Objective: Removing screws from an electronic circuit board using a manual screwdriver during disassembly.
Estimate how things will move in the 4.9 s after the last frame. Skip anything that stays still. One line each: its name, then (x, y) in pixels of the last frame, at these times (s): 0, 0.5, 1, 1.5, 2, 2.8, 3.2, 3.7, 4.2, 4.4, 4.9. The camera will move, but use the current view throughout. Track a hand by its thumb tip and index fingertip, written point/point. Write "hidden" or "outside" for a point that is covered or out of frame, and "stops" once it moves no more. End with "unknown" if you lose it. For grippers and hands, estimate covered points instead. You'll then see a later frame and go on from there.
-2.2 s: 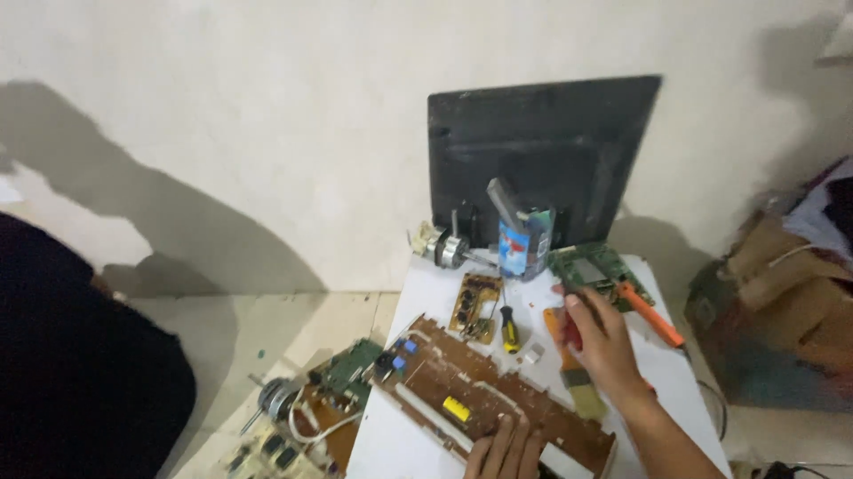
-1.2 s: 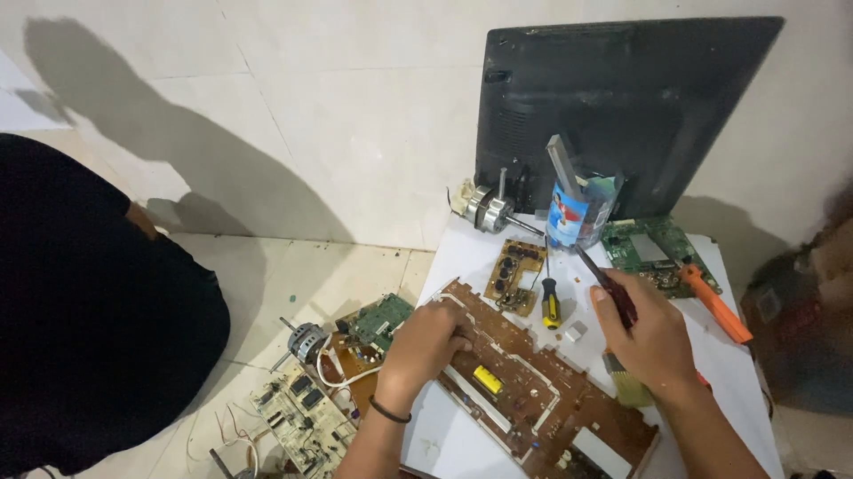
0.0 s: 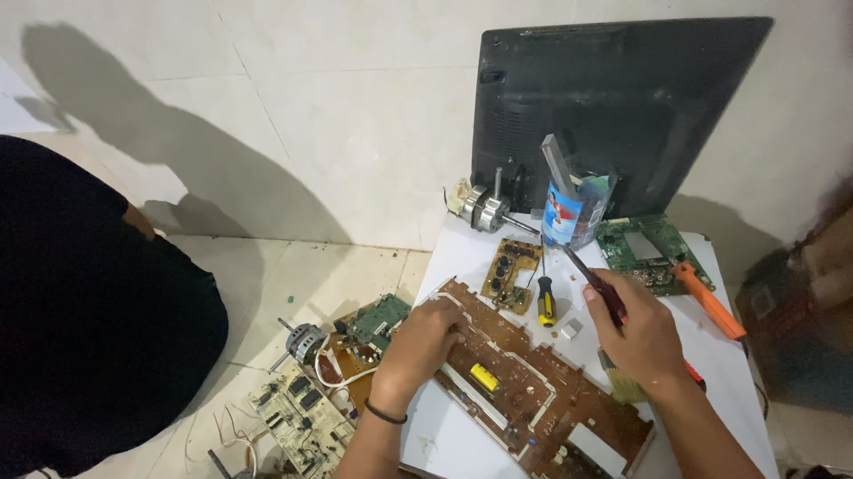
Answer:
red-handled needle-nose pliers: (602, 290) (602, 290) (601, 289) (538, 343) (515, 345) (507, 351) (506, 352) (505, 352) (518, 345) (526, 344) (531, 344)
left hand: (461, 340)/(463, 339) (459, 334)/(465, 339) (447, 335)/(458, 341) (456, 326)/(463, 324) (454, 325)/(459, 320) (454, 330)/(463, 326) (452, 333)/(469, 320) stops
right hand: (586, 294)/(592, 275) (590, 298)/(594, 275) (589, 299)/(594, 275) (528, 353)/(517, 324) (516, 356)/(505, 330) (508, 368)/(500, 341) (505, 367)/(499, 343) (503, 366)/(499, 341) (516, 357)/(512, 333) (520, 356)/(514, 328) (522, 354)/(518, 328)

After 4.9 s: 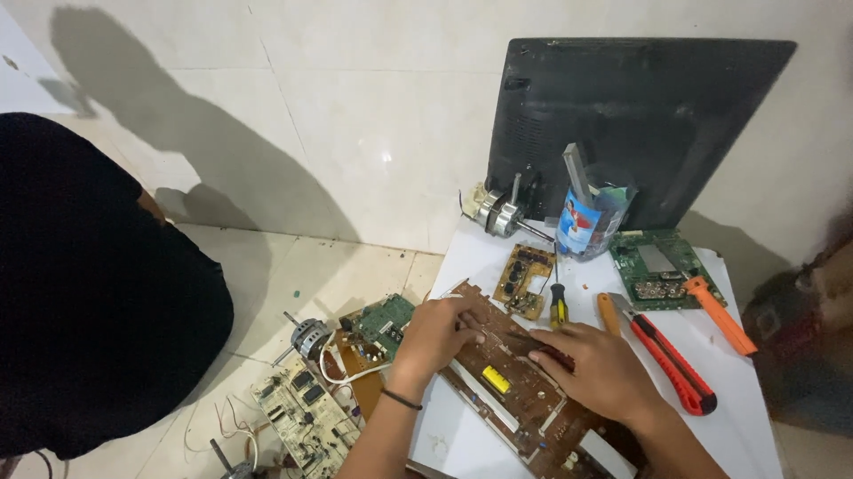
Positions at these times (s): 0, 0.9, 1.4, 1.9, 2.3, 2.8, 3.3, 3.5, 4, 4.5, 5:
red-handled needle-nose pliers: (544, 349) (545, 348) (548, 348) (548, 347) (548, 351) (560, 359) (542, 361) (542, 363) (543, 363) (536, 362) (536, 361)
left hand: (481, 334)/(484, 325) (469, 326)/(482, 325) (476, 332)/(482, 325) (474, 335)/(485, 328) (477, 325)/(490, 325) (480, 318)/(481, 315) (467, 311)/(469, 287) stops
right hand: (535, 358)/(531, 332) (536, 356)/(531, 331) (538, 355)/(532, 331) (540, 354)/(535, 331) (540, 360)/(530, 335) (550, 365)/(539, 344) (534, 369)/(525, 343) (533, 369)/(525, 343) (536, 370)/(526, 345) (529, 369)/(519, 346) (525, 368)/(518, 349)

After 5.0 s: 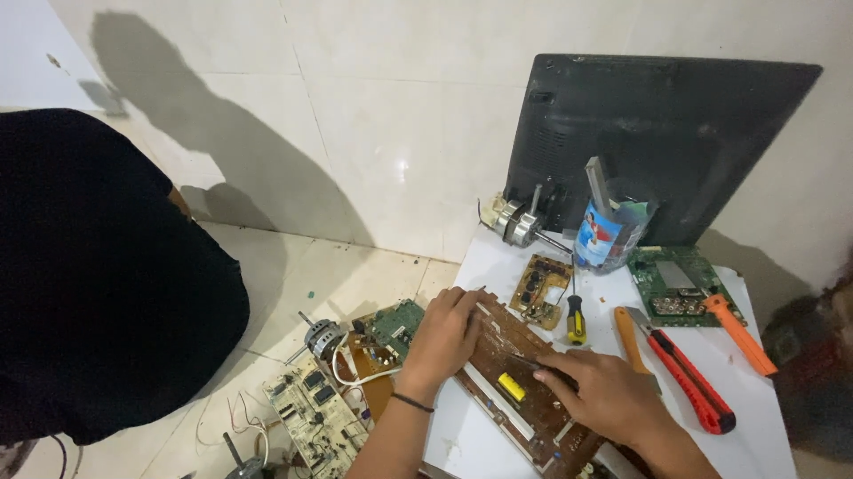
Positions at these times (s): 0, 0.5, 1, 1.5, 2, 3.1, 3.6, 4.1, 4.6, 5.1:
red-handled needle-nose pliers: (552, 371) (561, 363) (567, 394) (553, 373) (551, 374) (557, 366) (557, 384) (564, 385) (574, 364) (571, 366)
left hand: (479, 315)/(487, 297) (476, 314)/(486, 301) (475, 313)/(485, 301) (475, 314)/(487, 304) (475, 314)/(486, 306) (485, 313)/(490, 306) (484, 326)/(491, 303) (489, 323)/(494, 299) (485, 319)/(493, 302) (486, 318)/(488, 319)
right hand: (541, 377)/(533, 358) (537, 365)/(536, 364) (526, 374)/(546, 371) (549, 384)/(547, 363) (534, 383)/(545, 352) (529, 362)/(544, 350) (528, 353)/(549, 375) (535, 364)/(551, 377) (551, 367)/(556, 373) (560, 374)/(558, 347)

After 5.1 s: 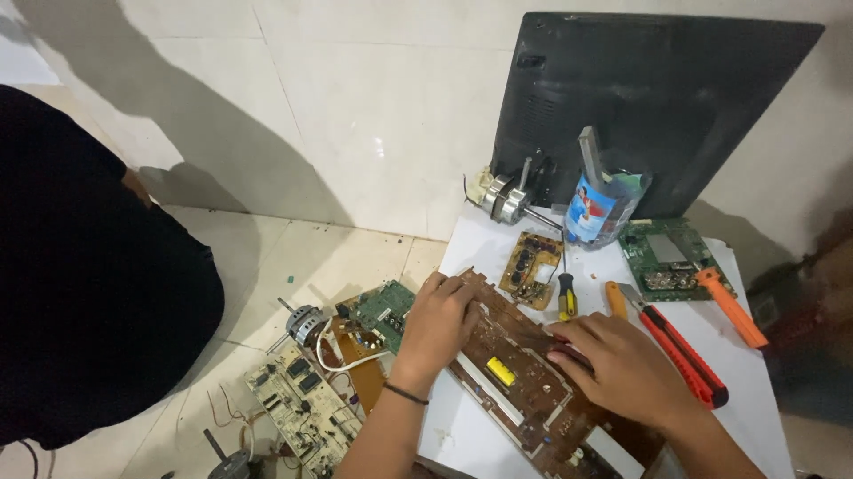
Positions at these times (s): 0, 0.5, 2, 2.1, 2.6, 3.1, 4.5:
red-handled needle-nose pliers: (564, 350) (553, 354) (552, 354) (554, 351) (553, 367) (561, 376) (600, 379)
right hand: (553, 359)/(549, 331) (543, 361)/(537, 333) (527, 353)/(541, 349) (525, 346)/(553, 367) (523, 336)/(544, 364) (524, 353)/(538, 366) (578, 385)/(567, 401)

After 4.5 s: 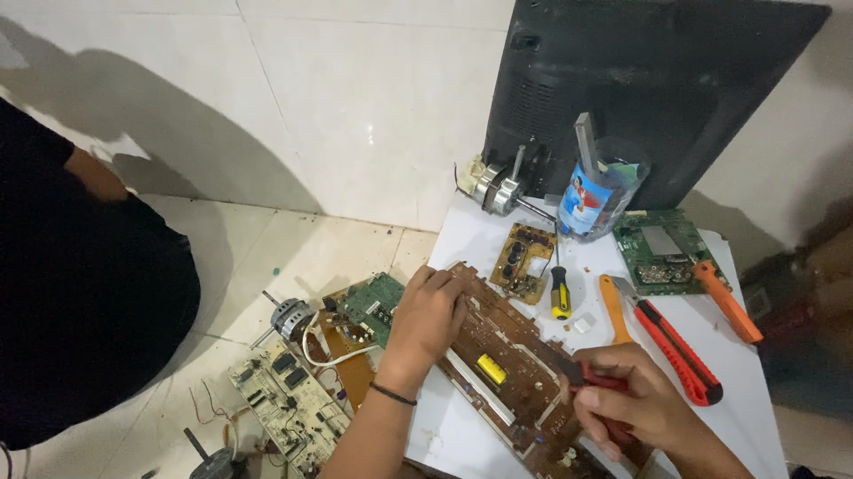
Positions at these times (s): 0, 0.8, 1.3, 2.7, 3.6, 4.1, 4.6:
red-handled needle-nose pliers: (597, 383) (587, 387) (568, 355) (558, 336) (560, 349) (548, 348) (540, 358)
left hand: (461, 296)/(471, 293) (462, 294)/(469, 290) (467, 300)/(469, 296) (487, 336)/(492, 330) (478, 314)/(484, 307) (465, 303)/(479, 296) (466, 302)/(473, 300)
right hand: (574, 389)/(562, 405) (572, 396)/(546, 390) (546, 366)/(555, 373) (547, 351)/(559, 369) (561, 363)/(544, 331) (577, 360)/(540, 333) (551, 362)/(541, 332)

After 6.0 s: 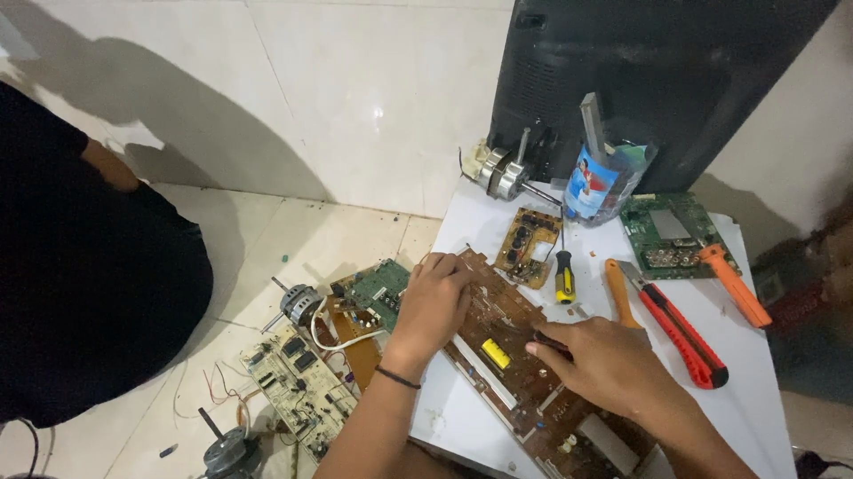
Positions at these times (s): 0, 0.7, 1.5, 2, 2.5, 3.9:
red-handled needle-nose pliers: (549, 343) (565, 329) (568, 324) (626, 279) (677, 390) (648, 426)
large brown circuit board: (530, 367) (532, 367) (534, 368) (536, 368) (533, 372) (525, 385)
left hand: (468, 288)/(480, 281) (468, 286)/(484, 279) (476, 285)/(488, 280) (558, 304)/(550, 286) (560, 352)/(552, 318) (552, 369)/(549, 321)
right hand: (534, 348)/(536, 337) (559, 341)/(578, 324) (555, 337)/(571, 317) (609, 289)/(627, 269) (662, 406)/(656, 372) (635, 444)/(634, 413)

